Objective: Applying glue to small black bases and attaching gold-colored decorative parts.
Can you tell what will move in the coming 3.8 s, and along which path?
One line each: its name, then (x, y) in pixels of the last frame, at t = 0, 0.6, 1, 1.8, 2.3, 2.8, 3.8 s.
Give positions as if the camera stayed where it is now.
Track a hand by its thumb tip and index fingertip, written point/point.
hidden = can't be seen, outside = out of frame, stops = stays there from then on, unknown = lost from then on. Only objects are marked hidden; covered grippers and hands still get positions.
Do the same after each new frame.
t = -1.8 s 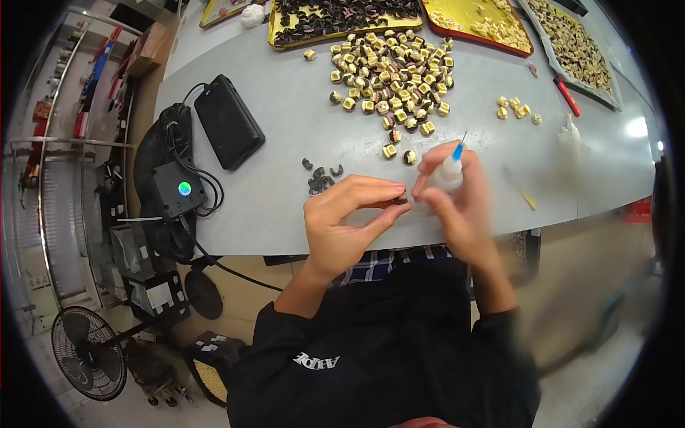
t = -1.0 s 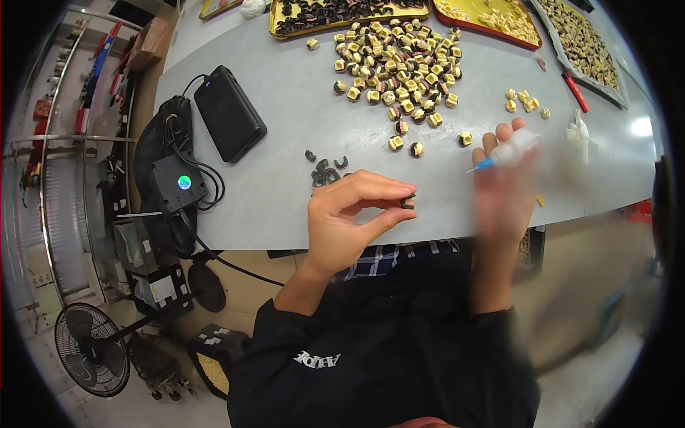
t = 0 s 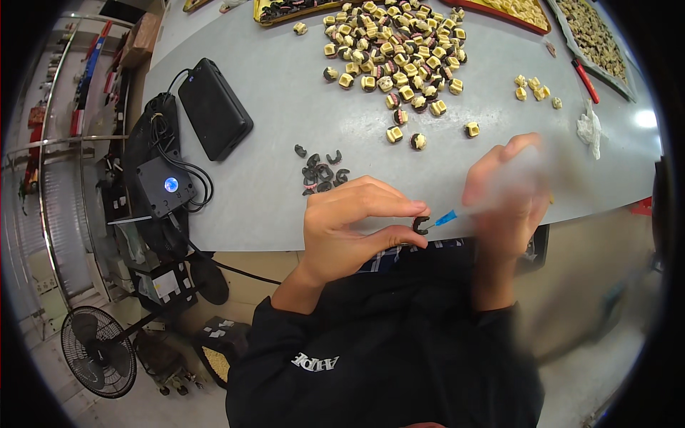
glue bottle with blue needle tip: (505, 184) (505, 184) (506, 187) (505, 189) (512, 191) (524, 148) (510, 138)
black C-shaped base: (420, 225) (419, 226) (418, 228) (420, 229) (416, 226) (406, 197) (405, 190)
left hand: (420, 241)/(418, 205) (420, 241)/(417, 208) (419, 243)/(416, 211) (421, 251)/(417, 208) (418, 245)/(412, 205) (405, 207)/(397, 184) (405, 200)/(398, 179)
right hand: (536, 190)/(505, 152) (534, 193)/(506, 154) (536, 196)/(508, 156) (538, 198)/(514, 156) (551, 196)/(525, 152) (512, 149)/(534, 133) (533, 97)/(538, 90)

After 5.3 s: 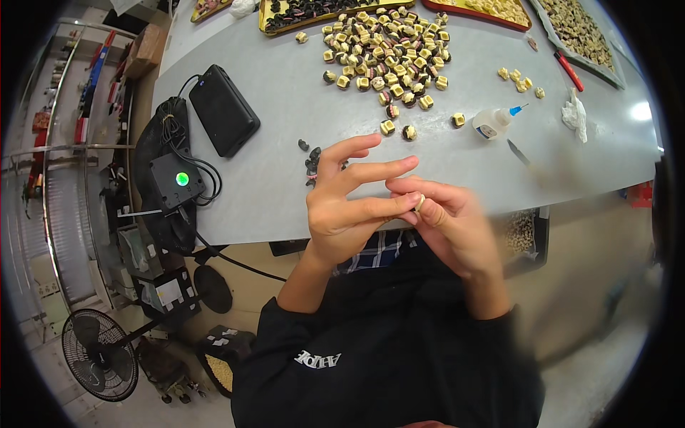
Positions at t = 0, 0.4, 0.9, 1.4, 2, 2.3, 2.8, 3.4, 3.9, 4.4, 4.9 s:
glue bottle with blue needle tip: (492, 123) (492, 123) (492, 123) (492, 123) (492, 123) (492, 123) (492, 123) (501, 118) (528, 157) (515, 175) (515, 178)
black C-shaped base: (413, 203) (420, 208) (430, 204) (415, 224) hidden hidden hidden hidden hidden hidden hidden
gold decorative piece: (420, 201) (423, 211) (429, 213) (414, 228) hidden hidden hidden hidden hidden hidden hidden
black C-shaped base: hidden hidden hidden hidden hidden hidden (348, 118) (413, 151) (414, 166) (418, 181) (422, 189)
left hand: (410, 215)/(416, 197) (413, 227)/(418, 200) (415, 230)/(409, 196) (418, 225)/(422, 216) (338, 160)/(326, 147) (342, 157)/(332, 151) (349, 129)/(345, 125) (409, 156)/(406, 141) (414, 181)/(412, 156) (422, 200)/(418, 172) (422, 209)/(423, 179)
right hand: (422, 206)/(396, 185) (428, 217)/(399, 197) (419, 219)/(419, 196) (410, 232)/(408, 213) (443, 133)/(452, 97) (461, 141)/(461, 120) (516, 150)/(534, 136) (499, 126)/(499, 100) (563, 166)/(542, 128) (543, 188)/(519, 148) (541, 195)/(518, 153)

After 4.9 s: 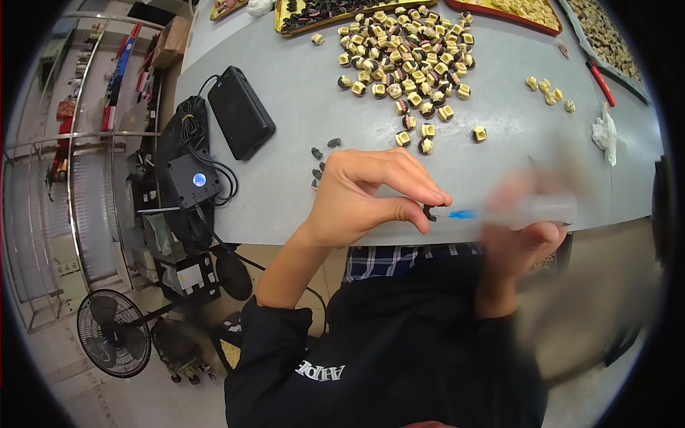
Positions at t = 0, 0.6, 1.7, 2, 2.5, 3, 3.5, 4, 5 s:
glue bottle with blue needle tip: (530, 211) (530, 211) (534, 212) (535, 212) (559, 166) (505, 137) stops
black C-shaped base: (429, 212) (428, 213) (432, 216) (430, 217) (426, 193) (405, 155) (399, 149) (413, 150) (420, 179)
gold decorative piece: (550, 98) (550, 98) (550, 98) (550, 98) (550, 98) (550, 98) (550, 98) (524, 119) (430, 185)
left hand: (427, 233)/(431, 202) (428, 234)/(432, 204) (429, 242)/(426, 205) (427, 244)/(427, 206) (422, 216)/(423, 190) (401, 178)/(398, 152) (398, 171)/(394, 146) (406, 173)/(401, 150) (417, 201)/(414, 176)
right hand: (555, 235)/(538, 179) (555, 238)/(537, 177) (556, 239)/(546, 181) (557, 239)/(547, 180) (580, 189)/(577, 145) (511, 145)/(532, 125) (547, 121)/(560, 106) (556, 107)/(560, 99) (425, 197)/(445, 186)

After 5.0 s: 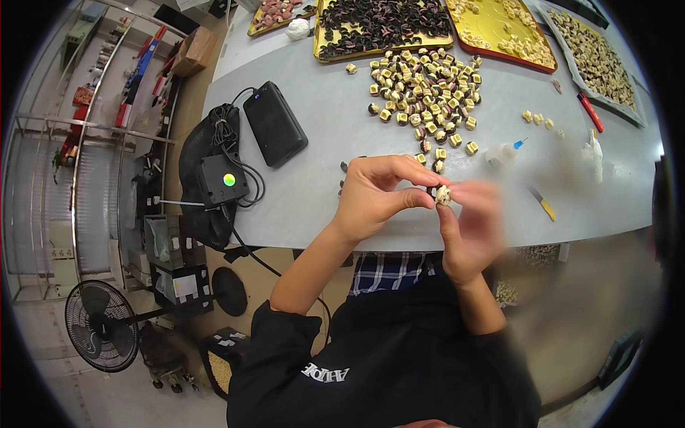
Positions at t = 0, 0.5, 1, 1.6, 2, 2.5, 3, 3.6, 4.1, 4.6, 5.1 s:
glue bottle with blue needle tip: (500, 155) (500, 155) (500, 155) (500, 155) (500, 155) (500, 155) (500, 155) (500, 155) (500, 155) (502, 157) (498, 169)
black C-shaped base: (433, 193) (438, 185) (429, 174) (431, 209) (439, 221) (444, 223) (439, 166) (370, 139) stops
gold decorative piece: (443, 195) (443, 191) (428, 180) (432, 212) (440, 223) (444, 226) (443, 166) (370, 138) stops
black C-shaped base: hidden hidden hidden hidden hidden hidden hidden hidden (429, 186) (433, 192) (437, 198)
left hand: (433, 206)/(431, 186) (438, 202)/(441, 174) (438, 190)/(443, 170) (422, 218)/(444, 216) (430, 228)/(442, 222) (437, 224)/(441, 220) (401, 170)/(402, 164) (365, 157)/(360, 150) (409, 178)/(402, 163) (432, 193)/(431, 185) (443, 208)/(441, 189)
right hand: (438, 204)/(455, 193) (439, 205)/(452, 194) (453, 202)/(462, 191) (436, 226)/(460, 183) (426, 231)/(440, 205) (438, 230)/(439, 206) (443, 186)/(445, 161) (472, 195)/(487, 175) (523, 179)/(541, 165) (494, 164)/(517, 141) (497, 169)/(500, 141)

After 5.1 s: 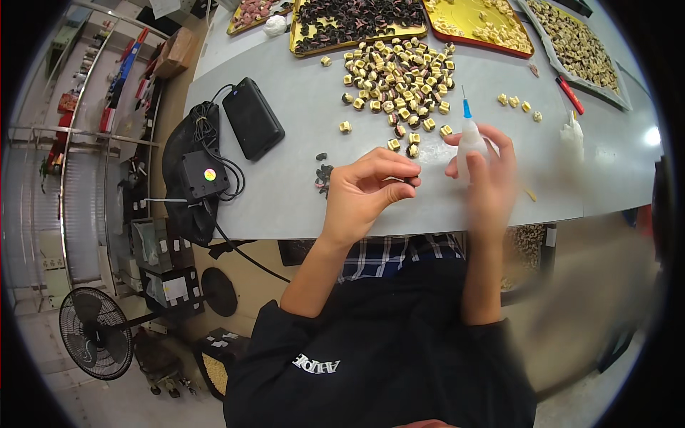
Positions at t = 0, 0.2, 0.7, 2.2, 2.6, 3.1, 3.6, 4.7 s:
glue bottle with blue needle tip: (472, 151) (491, 158) (490, 179) (486, 183) (487, 183) (490, 183) (490, 184) (511, 165)
black C-shaped base: (411, 181) (412, 194) (413, 201) (416, 209) stops
left hand: (417, 191)/(415, 172) (416, 205)/(415, 185) (417, 214)/(416, 176) (422, 231)/(415, 169) stops
right hand: (470, 150)/(473, 124) (495, 152)/(493, 132) (501, 177)/(488, 158) (504, 177)/(486, 166) (510, 178)/(487, 164) (510, 181)/(493, 163) (508, 178)/(493, 162) (529, 171)/(520, 148)

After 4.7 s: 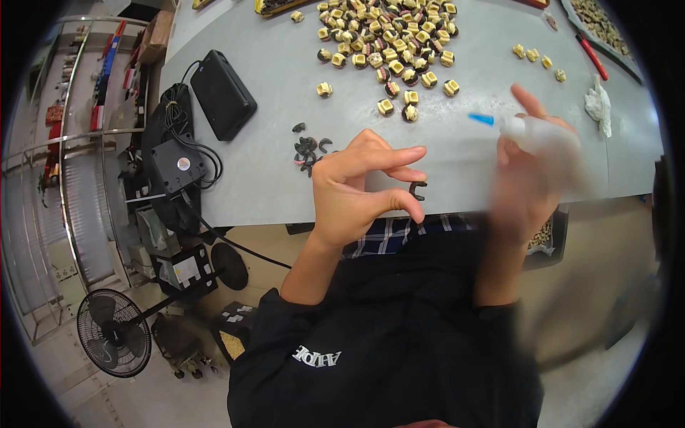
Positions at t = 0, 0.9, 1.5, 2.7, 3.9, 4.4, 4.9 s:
glue bottle with blue needle tip: (538, 137) (513, 96) stops
black C-shaped base: (416, 190) (416, 175) (412, 202) (454, 210) (397, 104) stops
gold decorative piece: (560, 75) (561, 73) (441, 203) (460, 209) (398, 101) stops
left hand: (427, 219)/(418, 146) (425, 195)/(416, 140) (419, 229)/(414, 180) (409, 218)/(414, 158) (413, 121)/(402, 101) (456, 187)/(450, 173) (449, 185)/(444, 180)
right hand: (563, 149)/(549, 115) (569, 80)/(569, 69) (446, 206)/(447, 191) (471, 215)/(444, 187) (542, 181)/(469, 112) (548, 232)/(445, 111) (539, 250)/(446, 111)

